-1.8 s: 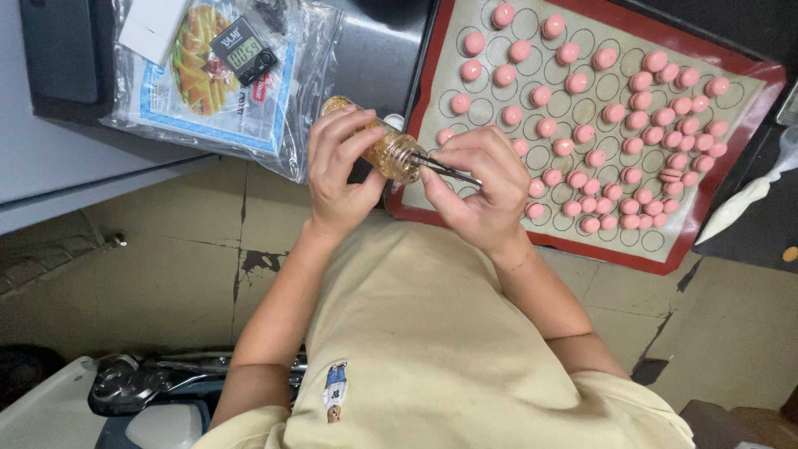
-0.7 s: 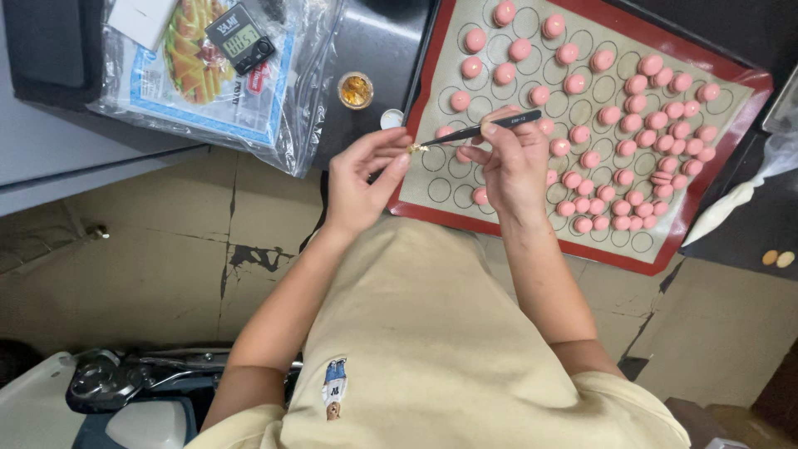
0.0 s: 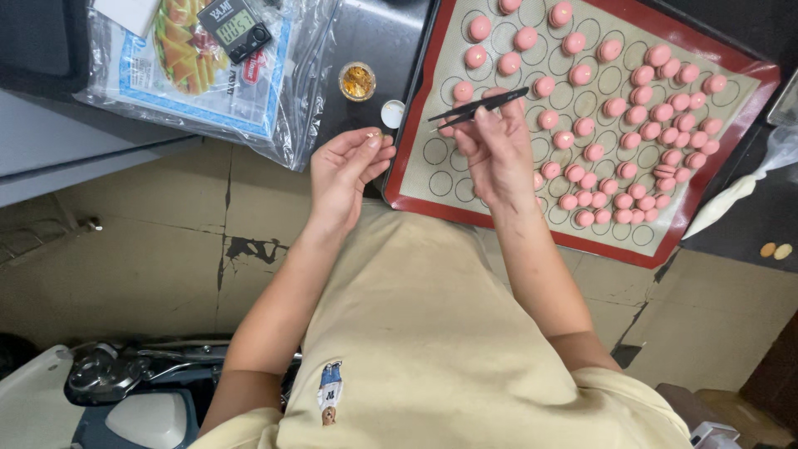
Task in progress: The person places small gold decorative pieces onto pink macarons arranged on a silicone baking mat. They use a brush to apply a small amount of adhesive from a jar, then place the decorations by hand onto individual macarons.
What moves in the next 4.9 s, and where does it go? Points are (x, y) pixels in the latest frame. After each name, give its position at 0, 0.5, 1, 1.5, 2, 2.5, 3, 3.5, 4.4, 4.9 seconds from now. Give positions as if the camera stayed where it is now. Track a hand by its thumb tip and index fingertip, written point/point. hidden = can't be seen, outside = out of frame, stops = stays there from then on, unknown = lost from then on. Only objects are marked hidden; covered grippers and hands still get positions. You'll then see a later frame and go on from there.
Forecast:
black tweezers: (481, 107) (622, 178) (738, 154) (747, 173) (750, 165) (741, 146) (739, 146) (740, 139) (689, 112) (696, 109)
piece of gold leaf: (373, 135) (512, 171) (657, 159) (659, 159) (671, 154) (671, 148) (666, 149) (656, 143) (622, 149) (622, 150)
left hand: (373, 138)/(380, 131) (511, 173)/(514, 168) (649, 158)/(651, 158) (656, 160)/(657, 157) (666, 157)/(666, 150) (664, 150)/(663, 144) (665, 150)/(665, 144) (654, 143)/(653, 139) (620, 148)/(618, 145) (621, 149)/(620, 145)
right hand: (480, 108)/(482, 100) (613, 190)/(622, 169) (748, 155)/(734, 146) (699, 168)/(730, 160) (702, 161)/(731, 153) (717, 144)/(726, 140) (711, 143)/(725, 139) (713, 137)/(724, 133) (660, 109)/(681, 98) (665, 104)/(681, 97)

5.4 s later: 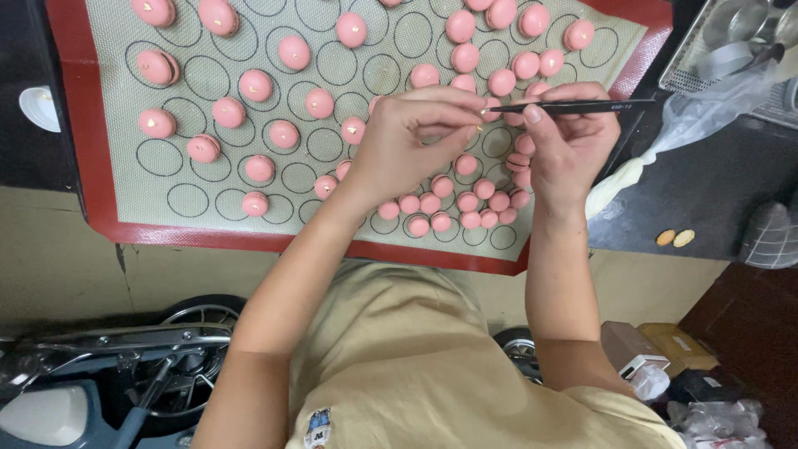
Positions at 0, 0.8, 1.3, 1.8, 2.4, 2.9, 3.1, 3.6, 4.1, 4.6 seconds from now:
black tweezers: (571, 107) (581, 118) (578, 155) (590, 170) (596, 200) (602, 176) (602, 169) (603, 157) (597, 147) (557, 69)
piece of gold leaf: (479, 127) (474, 124) (481, 133) (474, 143) (479, 153) (484, 158) (482, 159) (479, 158) (476, 155) (453, 133)
left hand: (470, 129)/(485, 110) (463, 128)/(474, 118) (468, 139)/(479, 125) (463, 143)/(478, 128) (470, 153)/(483, 137) (472, 163)/(486, 149) (471, 163)/(484, 146) (469, 162)/(481, 144) (467, 158)/(480, 143) (450, 138)/(457, 123)
right hand: (529, 108)/(548, 100) (543, 118)/(565, 107) (516, 148)/(552, 133) (528, 160)/(561, 146) (527, 187)/(559, 164) (552, 163)/(578, 155) (553, 159)/(574, 150) (557, 154)/(572, 143) (562, 143)/(574, 132) (521, 64)/(527, 59)

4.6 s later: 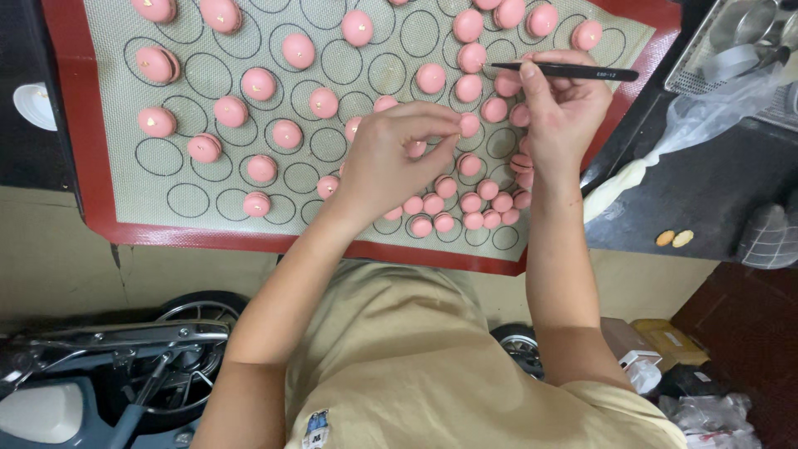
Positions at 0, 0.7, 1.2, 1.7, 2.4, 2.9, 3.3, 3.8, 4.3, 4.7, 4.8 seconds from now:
black tweezers: (564, 70) (557, 71) (732, 82) (657, 66) hidden hidden hidden hidden hidden hidden hidden
piece of gold leaf: (459, 135) (458, 132) (451, 143) (450, 158) (449, 158) (444, 155) (443, 156) (436, 136) (451, 146) stops
left hand: (456, 139)/(464, 125) (455, 138)/(459, 125) (446, 150)/(452, 135) (440, 163)/(447, 150) (441, 164)/(448, 150) (436, 162)/(443, 148) (435, 162)/(443, 146) (431, 141)/(438, 129) (441, 152)/(446, 140) (444, 154)/(448, 136) (444, 150)/(447, 132)
right hand: (527, 65)/(534, 60) (520, 64)/(529, 57) (677, 95)/(703, 68) (647, 85)/(669, 58) (488, 91)/(487, 64) (483, 87)/(482, 63) (490, 86)/(489, 60) (490, 87)/(487, 62) (460, 159)/(461, 142) stops

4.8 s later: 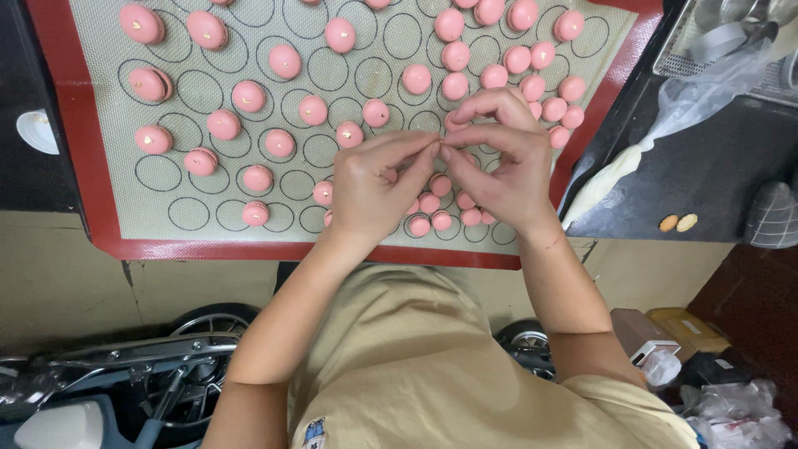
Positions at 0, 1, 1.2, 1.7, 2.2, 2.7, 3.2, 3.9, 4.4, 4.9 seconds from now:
piece of gold leaf: (440, 142) (449, 146) (448, 152) (450, 160) (449, 156) (434, 156) stops
left hand: (433, 148)/(435, 131) (440, 153)/(447, 143) (436, 159)/(445, 150) (444, 175)/(447, 161) (440, 163)/(446, 157) (429, 162)/(431, 154) (431, 166)/(432, 158) stops
right hand: (447, 152)/(448, 142) (454, 153)/(454, 141) (462, 157)/(459, 139) (459, 172)/(457, 153) (466, 154)/(464, 144) (469, 100)/(473, 94) (468, 96)/(468, 86) (456, 104)/(467, 90) (458, 96)/(463, 84) (457, 94)/(468, 83)

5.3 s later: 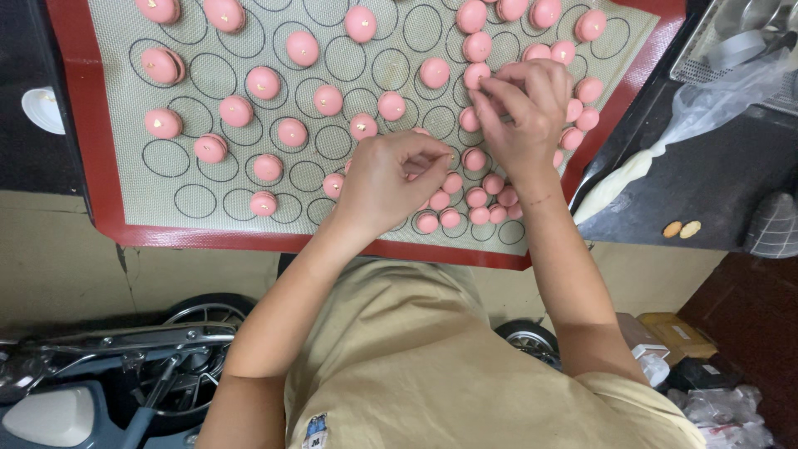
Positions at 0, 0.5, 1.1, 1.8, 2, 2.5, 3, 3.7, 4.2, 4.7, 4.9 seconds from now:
piece of gold leaf: (451, 156) (451, 158) (449, 150) (466, 157) (466, 154) (468, 155) (469, 150) (466, 149) (474, 146) (470, 153) (469, 158)
left hand: (449, 161)/(450, 153) (447, 163)/(450, 154) (444, 159)/(449, 151) (456, 163)/(465, 155) (457, 161)/(465, 152) (457, 160)/(466, 152) (457, 158)/(464, 147) (458, 155)/(466, 148) (461, 152)/(469, 148) (461, 160)/(465, 150) (465, 171)/(467, 158)
right hand: (472, 89)/(482, 83) (474, 90)/(481, 81) (502, 99)/(511, 88) (475, 165)/(474, 150) (473, 159)/(476, 149) (477, 163)/(476, 146) (478, 156)/(480, 145) (473, 157)/(478, 148) (482, 147)/(484, 142) (481, 155)/(480, 145) (485, 170)/(483, 154)

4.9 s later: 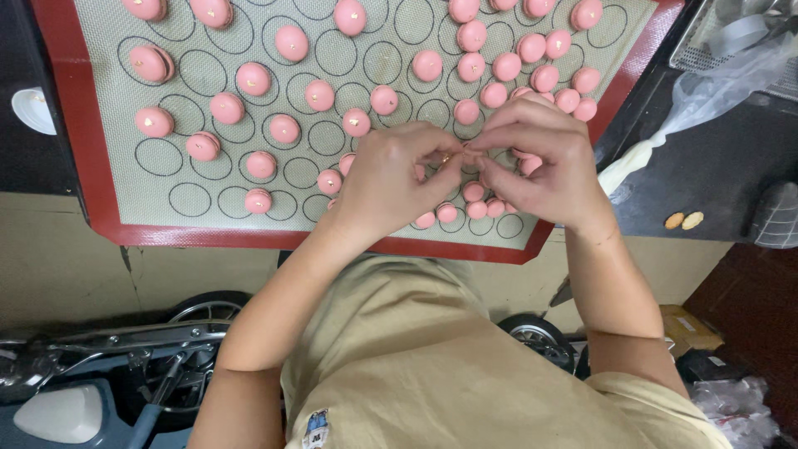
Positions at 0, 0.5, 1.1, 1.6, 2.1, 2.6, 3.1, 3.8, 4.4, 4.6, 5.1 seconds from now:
piece of gold leaf: (463, 152) (463, 154) (461, 151) (449, 155) (446, 159) (444, 157) (459, 158) (466, 162) (467, 163) (478, 158) (504, 97)
left hand: (459, 165)/(461, 152) (461, 165)/(461, 158) (454, 159)/(457, 149) (439, 159)/(446, 151) (439, 163)/(442, 153) (436, 163)/(438, 156) (448, 167)/(455, 160) (454, 169)/(462, 157) (454, 171)/(462, 159) (452, 171)/(458, 163) (450, 173)/(456, 165)
right hand: (479, 164)/(477, 147) (475, 165)/(474, 148) (494, 140)/(488, 139) (513, 139)/(507, 115) (477, 139)/(472, 111) (497, 137)/(491, 113) (470, 173)/(468, 152) (474, 162)/(473, 155) (475, 165)/(474, 162) (488, 159)/(482, 159) (506, 102)/(510, 98)

